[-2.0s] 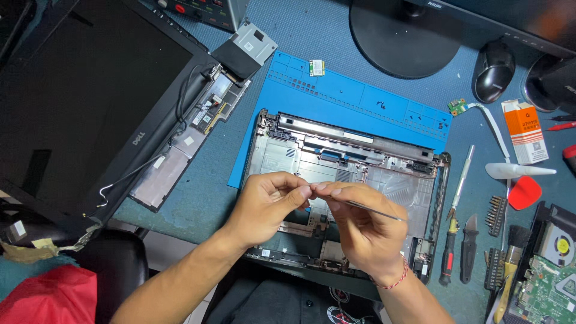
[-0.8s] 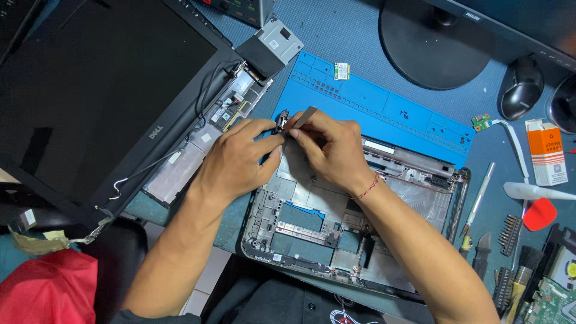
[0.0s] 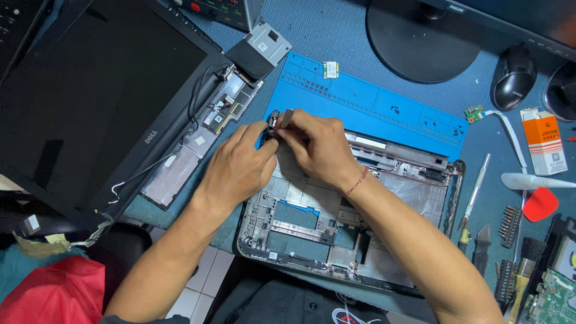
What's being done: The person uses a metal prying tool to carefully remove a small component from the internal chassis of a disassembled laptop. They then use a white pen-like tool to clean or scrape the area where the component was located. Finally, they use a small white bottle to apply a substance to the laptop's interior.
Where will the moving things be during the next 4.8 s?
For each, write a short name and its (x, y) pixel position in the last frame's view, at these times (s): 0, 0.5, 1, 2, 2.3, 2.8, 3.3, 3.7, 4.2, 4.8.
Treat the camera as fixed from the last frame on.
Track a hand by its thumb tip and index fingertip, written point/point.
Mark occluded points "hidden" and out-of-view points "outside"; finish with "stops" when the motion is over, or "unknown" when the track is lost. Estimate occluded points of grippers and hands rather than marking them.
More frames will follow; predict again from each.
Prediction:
left hand: (271, 146)/(272, 146) (270, 149)/(273, 147) (281, 120)/(290, 111) (284, 112)/(291, 113) (280, 113)/(283, 111) (282, 117)/(284, 114) (272, 122)/(277, 122) (275, 139)/(267, 150) (281, 150)/(272, 154) (279, 150)/(269, 156)
right hand: (284, 130)/(277, 126) (283, 129)/(281, 128) (280, 129)/(288, 140) (283, 140)/(285, 138) (281, 142)/(284, 142) (282, 132)/(282, 129) (284, 127)/(281, 134) (286, 129)/(285, 133) (286, 131)/(288, 134) (283, 127)/(282, 126)

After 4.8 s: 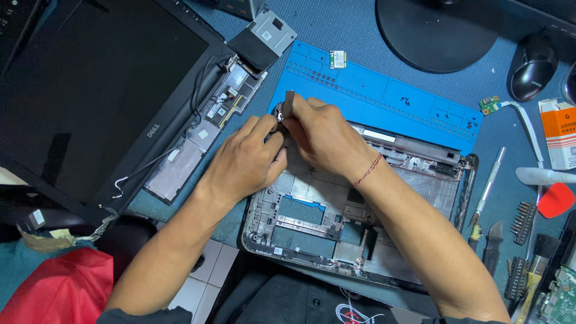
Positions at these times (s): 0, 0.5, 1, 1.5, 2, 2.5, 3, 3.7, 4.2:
metal tweezers: (288, 106) (293, 101) (301, 96) (298, 118) (330, 115) (296, 130) (329, 116) (324, 149) (320, 110)
small white glue bottle: (535, 176) (535, 176) (535, 176) (535, 176) (535, 176) (275, 78) (300, 111) (304, 141) (287, 107)
white conical bottle cap: (566, 178) (566, 178) (566, 178) (566, 178) (566, 178) (275, 67) (301, 97) (222, 65) hidden
left hand: (283, 143)/(272, 151) (284, 144)/(277, 145) (285, 148)/(279, 141) (269, 134)/(269, 138) (274, 158)/(272, 156) (282, 91)/(267, 56) (311, 119)/(308, 99) (238, 92)/(235, 106) (286, 124)/(289, 94)
right hand: (288, 120)/(287, 119) (292, 119)/(291, 117) (297, 115)/(295, 113) (311, 149)/(309, 148) (340, 142)/(333, 144) (298, 148)/(303, 151) (306, 124)/(314, 116) (306, 154)/(310, 140) (293, 128)/(303, 114)

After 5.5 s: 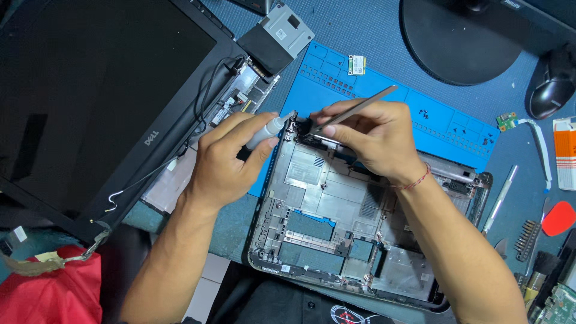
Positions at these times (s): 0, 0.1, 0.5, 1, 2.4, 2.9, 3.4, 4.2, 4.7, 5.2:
metal tweezers: (353, 110) (344, 111) (331, 118) (327, 119) (320, 125) (315, 123) (313, 120) (313, 121) (312, 120) (314, 129)
small white glue bottle: (265, 133) (266, 132) (264, 135) (260, 141) (255, 143) stops
left hand: (274, 134)/(276, 118) (274, 133)/(276, 118) (273, 137)/(272, 121) (270, 138)/(266, 129) (256, 170)/(251, 167) (305, 166)/(294, 158) (308, 170)/(295, 161) (310, 170)/(293, 159) (312, 170)/(293, 163) (311, 169)/(294, 152)
right hand: (319, 130)/(324, 109) (317, 129)/(321, 114) (307, 131)/(308, 123) (304, 128)/(305, 126) (299, 131)/(299, 129) (297, 131)/(297, 132) (297, 124)/(299, 132) (300, 125)/(299, 131) (300, 126)/(301, 130) (297, 135)/(298, 139)

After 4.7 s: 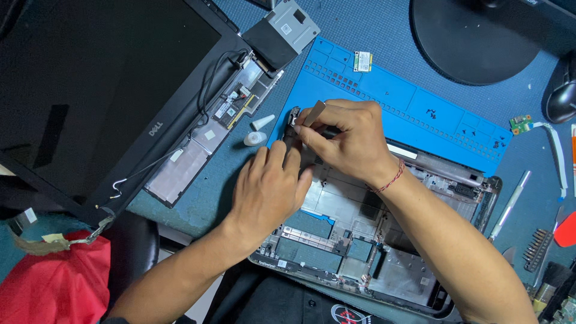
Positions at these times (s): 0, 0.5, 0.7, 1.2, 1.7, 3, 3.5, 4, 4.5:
metal tweezers: (311, 117) (311, 127) (313, 120) (307, 121) (304, 124) (306, 118) (314, 112) (320, 105) (315, 109)
left hand: (311, 168)/(292, 160) (310, 167)/(294, 150) (313, 170)/(294, 147) (311, 169)/(294, 146) (312, 175)/(295, 155) (302, 167)/(296, 151) (300, 168)/(295, 146) stops
right hand: (299, 123)/(298, 128) (294, 133)/(295, 136) (297, 130)/(300, 132) (293, 132)/(297, 131) (290, 134)/(291, 131) (290, 134)/(293, 131) (294, 127)/(294, 126) stops

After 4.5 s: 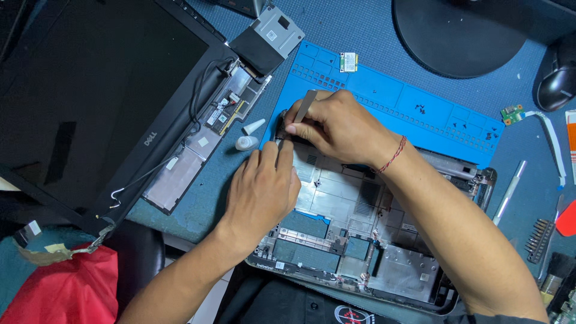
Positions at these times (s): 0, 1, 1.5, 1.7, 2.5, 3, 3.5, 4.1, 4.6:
metal tweezers: (301, 110) (308, 115) (301, 120) (304, 119) hidden hidden hidden hidden (307, 138)
right hand: (281, 126)/(282, 126) (286, 128)/(286, 129) (282, 132)/(282, 132) (283, 131)/(283, 131) (334, 154)/(316, 142) (320, 155)/(307, 147) (317, 154)/(308, 150) (319, 154)/(311, 151) (323, 149)/(311, 149)

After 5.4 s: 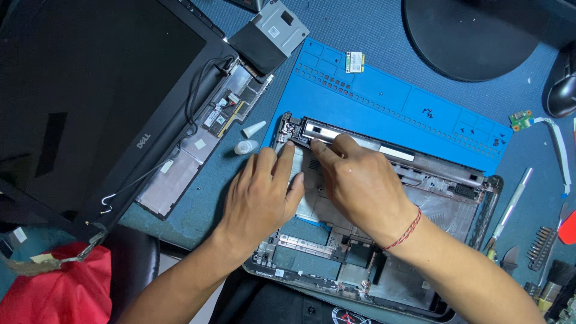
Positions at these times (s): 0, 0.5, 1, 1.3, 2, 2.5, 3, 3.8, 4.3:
metal tweezers: (329, 137) (342, 132) (333, 142) (384, 100) (329, 119) (360, 123) (355, 160) (415, 185) (406, 186)
left hand: (300, 176)/(292, 147) (301, 174)/(290, 154) (302, 174)/(289, 152) (301, 175)/(288, 148) (302, 176)/(287, 148) (302, 187)/(292, 168) (336, 218)/(333, 212) (331, 214)/(328, 203) (337, 224)/(333, 217)
right hand: (333, 155)/(315, 147) (346, 141)/(342, 135) (338, 153)/(327, 144) (371, 110)/(373, 104) (307, 124)/(325, 124) (359, 117)/(367, 114) (354, 153)/(350, 148) (404, 182)/(426, 171) (397, 185)/(412, 172)

